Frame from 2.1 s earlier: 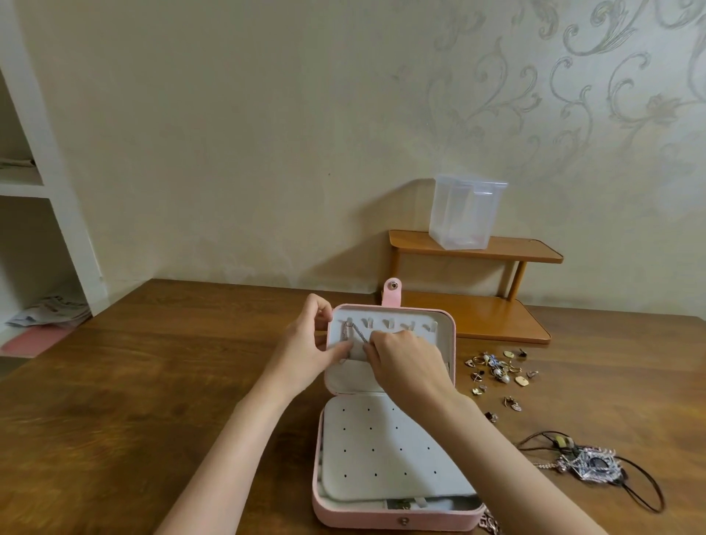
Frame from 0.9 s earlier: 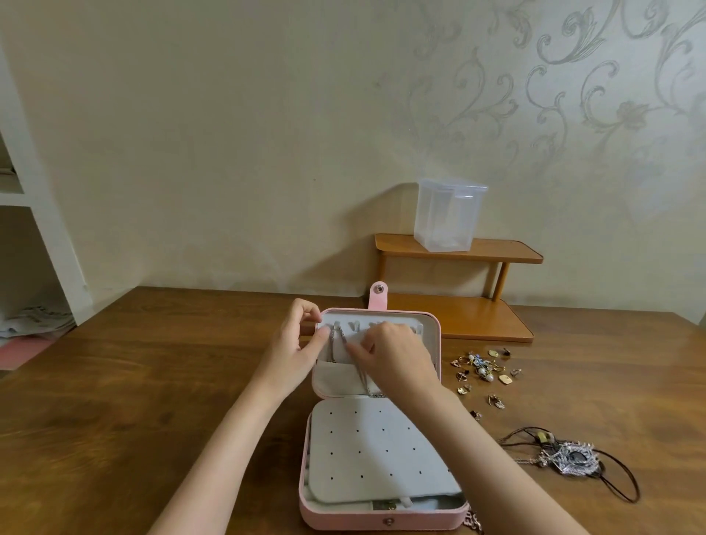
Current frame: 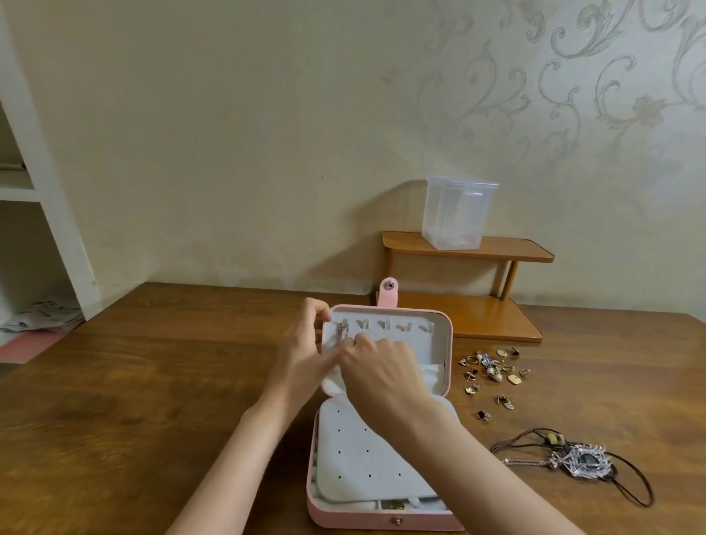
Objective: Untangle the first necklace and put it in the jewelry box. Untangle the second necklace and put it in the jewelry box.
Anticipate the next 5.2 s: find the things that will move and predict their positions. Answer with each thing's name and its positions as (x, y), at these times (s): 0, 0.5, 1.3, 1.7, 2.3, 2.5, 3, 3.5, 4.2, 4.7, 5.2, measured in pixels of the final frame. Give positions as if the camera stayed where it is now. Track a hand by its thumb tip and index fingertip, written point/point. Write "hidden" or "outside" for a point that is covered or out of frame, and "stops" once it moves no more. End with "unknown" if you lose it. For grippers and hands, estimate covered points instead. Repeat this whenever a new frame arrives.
pink jewelry box: (390, 425) (391, 425) (391, 424) (392, 424) (389, 420) (387, 419) (376, 423) (387, 430) stops
thin silver chain necklace: (342, 334) (344, 333) (348, 332) (350, 335) (346, 340) (342, 340) (342, 359) stops
thin beaded chain necklace: hidden hidden hidden hidden hidden hidden hidden hidden (518, 467) (534, 423) (488, 348)
left hand: (353, 334)/(331, 321) (351, 318)/(336, 320) (337, 320)/(330, 322) (337, 324)/(330, 320) (336, 316)/(328, 318) (330, 318)/(327, 315) (330, 342)/(338, 331) (434, 353)/(443, 357) (527, 515)/(519, 495) (543, 412)/(547, 418) (484, 340)/(487, 335)
right hand: (352, 352)/(343, 336) (348, 321)/(342, 315) (365, 339)/(374, 347) (376, 336)/(367, 334) (366, 352)/(349, 354) (372, 344)/(353, 346) (433, 351)/(424, 355) (495, 504)/(503, 495) (504, 445)/(504, 445) (502, 373)/(487, 394) (493, 338)/(494, 345)

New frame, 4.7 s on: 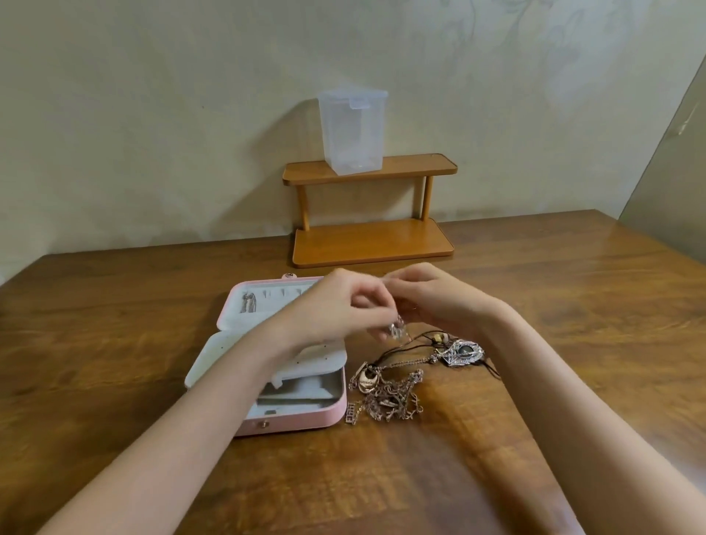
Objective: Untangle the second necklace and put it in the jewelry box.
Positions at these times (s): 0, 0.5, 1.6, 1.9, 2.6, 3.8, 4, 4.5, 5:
thin beaded chain necklace: (397, 325) (360, 265) (342, 229) (339, 235) (328, 240) (326, 237) (327, 245) (337, 237) (326, 232)
left hand: (400, 314)/(402, 319) (357, 257)/(360, 252) (341, 227)/(347, 228) (335, 226)/(333, 220) (327, 219)/(327, 216) (318, 215)/(318, 207) (325, 223)/(325, 215) (330, 223)/(335, 225) (314, 210)/(324, 230)
right hand: (373, 286)/(363, 308) (364, 254)/(365, 260) (342, 218)/(341, 226) (336, 227)/(334, 227) (328, 237)/(328, 223) (324, 232)/(323, 225) (335, 231)/(330, 234) (341, 234)/(336, 231) (328, 222)/(319, 226)

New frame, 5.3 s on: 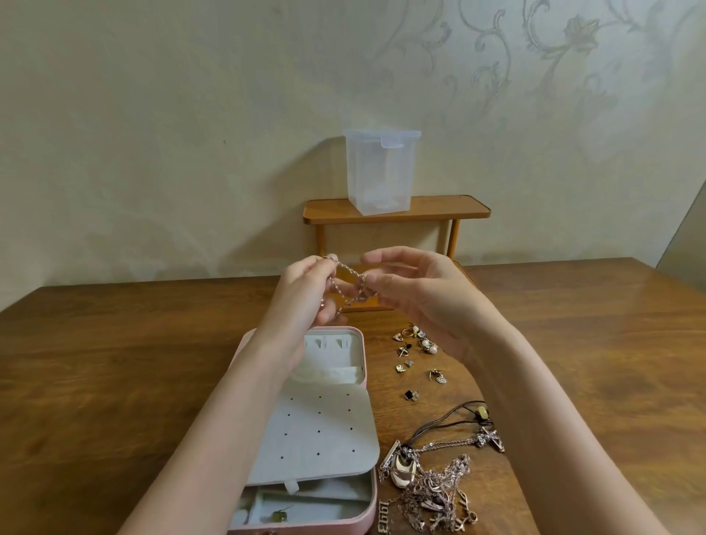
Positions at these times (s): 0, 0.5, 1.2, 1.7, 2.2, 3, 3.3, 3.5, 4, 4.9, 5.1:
thin beaded chain necklace: (347, 285) (366, 286) (380, 294) (374, 295) (366, 303) (397, 281) (381, 292) (383, 295) (362, 276) (363, 290) (343, 284)
left hand: (333, 255)/(343, 270) (364, 275)/(367, 272) (370, 291)/(379, 287) (373, 277)/(375, 278) (365, 286)/(368, 275) (364, 282)/(370, 271) (384, 278)/(384, 275) (387, 283)/(386, 281) (349, 261)/(357, 267) (357, 263)/(354, 254) (336, 251)/(338, 249)
right hand: (364, 281)/(360, 263) (370, 272)/(367, 266) (385, 273)/(381, 282) (370, 283)/(370, 269) (365, 298)/(367, 280) (398, 271)/(391, 277) (380, 273)/(379, 271) (385, 279)/(380, 275) (381, 278)/(379, 288) (378, 270)/(373, 268) (363, 276)/(359, 283)

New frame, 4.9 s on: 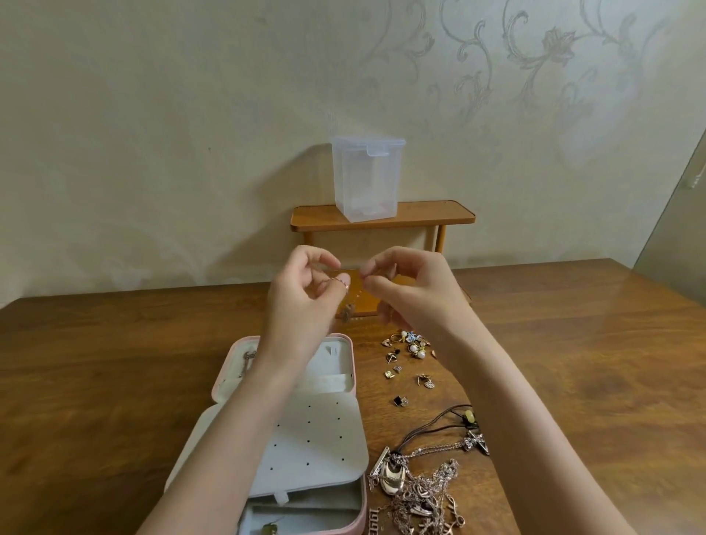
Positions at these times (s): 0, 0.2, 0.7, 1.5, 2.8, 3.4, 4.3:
thin beaded chain necklace: (351, 300) (331, 295) (364, 285) (369, 298) (365, 284) (330, 282) (328, 288)
left hand: (344, 273)/(341, 265) (323, 262)/(325, 260) (338, 264)/(348, 261) (365, 292)/(365, 296) (335, 272)/(346, 267) (282, 238)/(317, 273) (299, 230)/(352, 265)
right hand: (365, 280)/(360, 278) (350, 288)/(346, 294) (366, 271)/(360, 286) (372, 289)/(376, 297) (407, 256)/(410, 262) (368, 298)/(366, 293) (357, 294)/(357, 296)

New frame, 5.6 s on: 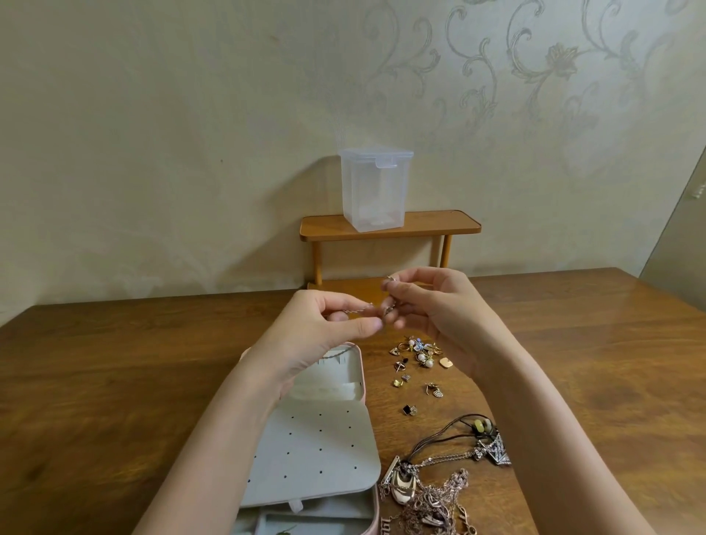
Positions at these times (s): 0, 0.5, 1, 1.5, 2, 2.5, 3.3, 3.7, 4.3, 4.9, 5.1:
thin beaded chain necklace: (381, 309) (376, 290) (370, 277) (379, 310) (361, 294) (307, 333) (288, 317) (334, 306) (288, 329) (261, 341) (260, 344)
left hand: (382, 320)/(379, 308) (358, 287)/(358, 302) (333, 269)/(325, 291) (375, 325)/(366, 330) (343, 298)/(349, 319) (324, 255)/(332, 276) (251, 334)/(255, 344) (242, 343)/(238, 352) (235, 334)/(229, 309) (264, 326)/(255, 301) (262, 324)/(258, 312)
right hand: (385, 285)/(380, 290) (403, 276)/(399, 283) (426, 266)/(418, 263) (428, 257)/(429, 257) (420, 263)/(414, 266) (327, 349)/(318, 317) (313, 277)/(312, 288) (321, 272)/(325, 277) (271, 278)/(273, 281) (237, 303)/(242, 301) (238, 302)/(259, 302)

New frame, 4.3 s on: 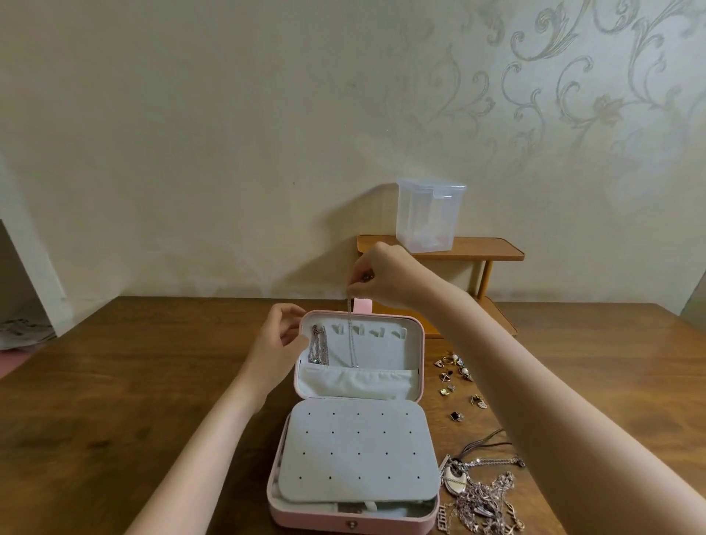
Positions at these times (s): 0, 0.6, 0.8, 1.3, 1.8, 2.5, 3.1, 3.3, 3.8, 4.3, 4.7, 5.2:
thin beaded chain necklace: (351, 333) (328, 341) (327, 344) (340, 336) (334, 335) (336, 341) (336, 347) (337, 349) (335, 368) stops
tangled bunch of chains with pendants: (478, 500) (478, 500) (478, 500) (478, 500) (478, 500) (478, 500) (478, 500) (478, 500) (478, 500) (471, 495) (476, 487) (489, 481)
left hand: (310, 333)/(306, 311) (339, 328)/(333, 306) (337, 325)/(335, 315) (335, 332)/(333, 309) (343, 331)/(332, 309) (330, 330)/(330, 309) (333, 332)/(332, 309) (331, 331)/(331, 307) (334, 349)/(334, 330) (411, 365)/(419, 362) (460, 419)/(467, 416) (467, 432)/(470, 425)
right hand: (348, 287)/(348, 290) (322, 306)/(323, 305) (325, 304)/(337, 307) (361, 355)/(367, 349) (339, 390)/(339, 373) (360, 331)/(358, 330) (341, 342)/(337, 341) (354, 344)/(341, 341) (418, 353)/(404, 361) (450, 474)/(446, 453) (481, 452)/(470, 432) (486, 436)/(479, 442)

